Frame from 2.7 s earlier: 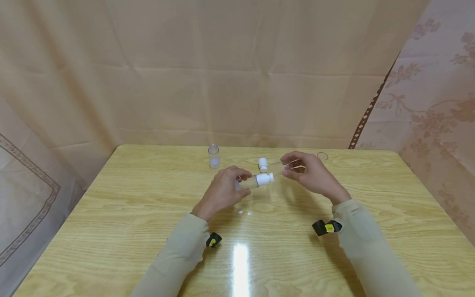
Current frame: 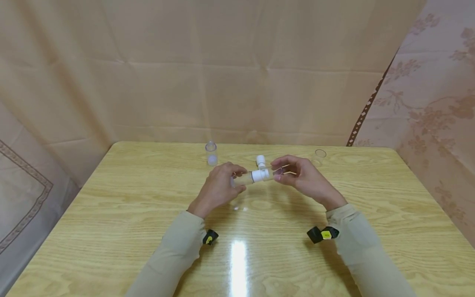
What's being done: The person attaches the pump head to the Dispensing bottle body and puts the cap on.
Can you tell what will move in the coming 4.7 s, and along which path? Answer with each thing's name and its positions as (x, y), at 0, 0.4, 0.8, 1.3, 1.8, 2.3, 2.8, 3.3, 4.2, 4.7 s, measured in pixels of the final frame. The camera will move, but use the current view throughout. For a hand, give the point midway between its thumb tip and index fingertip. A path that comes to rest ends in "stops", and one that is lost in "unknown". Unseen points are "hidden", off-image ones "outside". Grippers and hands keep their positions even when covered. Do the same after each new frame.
clear bottle with white pump top: (249, 177) (251, 179) (253, 180) (252, 180) (252, 179) (252, 181) (251, 179) (250, 179) (240, 170) (219, 155)
clear plastic cap: (273, 172) (271, 174) (268, 177) (267, 177) (267, 176) (266, 177) (265, 175) (263, 176) (254, 164) (231, 146)
left hand: (248, 181) (249, 182) (251, 183) (251, 184) (253, 183) (254, 184) (252, 183) (250, 182) (239, 174) (222, 161)

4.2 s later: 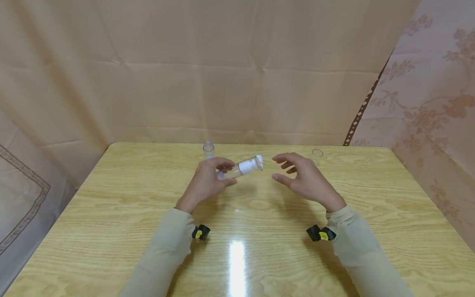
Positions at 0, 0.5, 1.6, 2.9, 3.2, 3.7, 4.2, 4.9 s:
clear bottle with white pump top: (237, 170) (217, 155) (210, 153) (236, 149) stops
clear plastic cap: (252, 164) (228, 146) (210, 142) (236, 140) stops
left hand: (237, 174) (219, 161) (214, 157) (239, 151) (240, 152) (240, 153) (234, 157) (213, 162)
right hand: (274, 168) (276, 168) (274, 171) (273, 178) (274, 179) (273, 180) (270, 180) (268, 178)

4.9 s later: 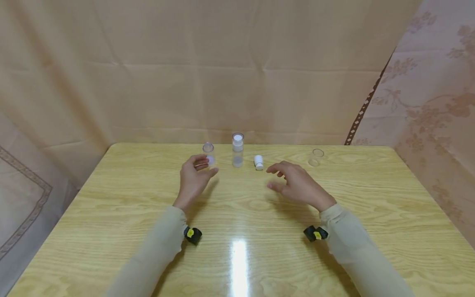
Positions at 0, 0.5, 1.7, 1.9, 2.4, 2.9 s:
clear bottle body: (209, 153) (209, 153) (210, 163) (212, 165) (217, 162) (225, 165)
white pump head: (258, 162) (258, 162) (259, 162) (258, 161) (261, 161) (274, 161)
left hand: (213, 162) (207, 154) (214, 161) (217, 163) (225, 162) (233, 164)
right hand: (268, 178) (268, 179) (261, 159) (258, 160) (260, 162) (273, 162)

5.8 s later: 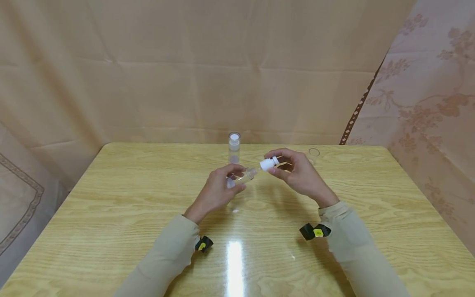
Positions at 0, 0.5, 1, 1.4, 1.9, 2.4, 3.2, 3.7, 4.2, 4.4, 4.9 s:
white pump head: (269, 163) (266, 165) (262, 170) stops
right hand: (268, 164) (266, 166) (262, 170) stops

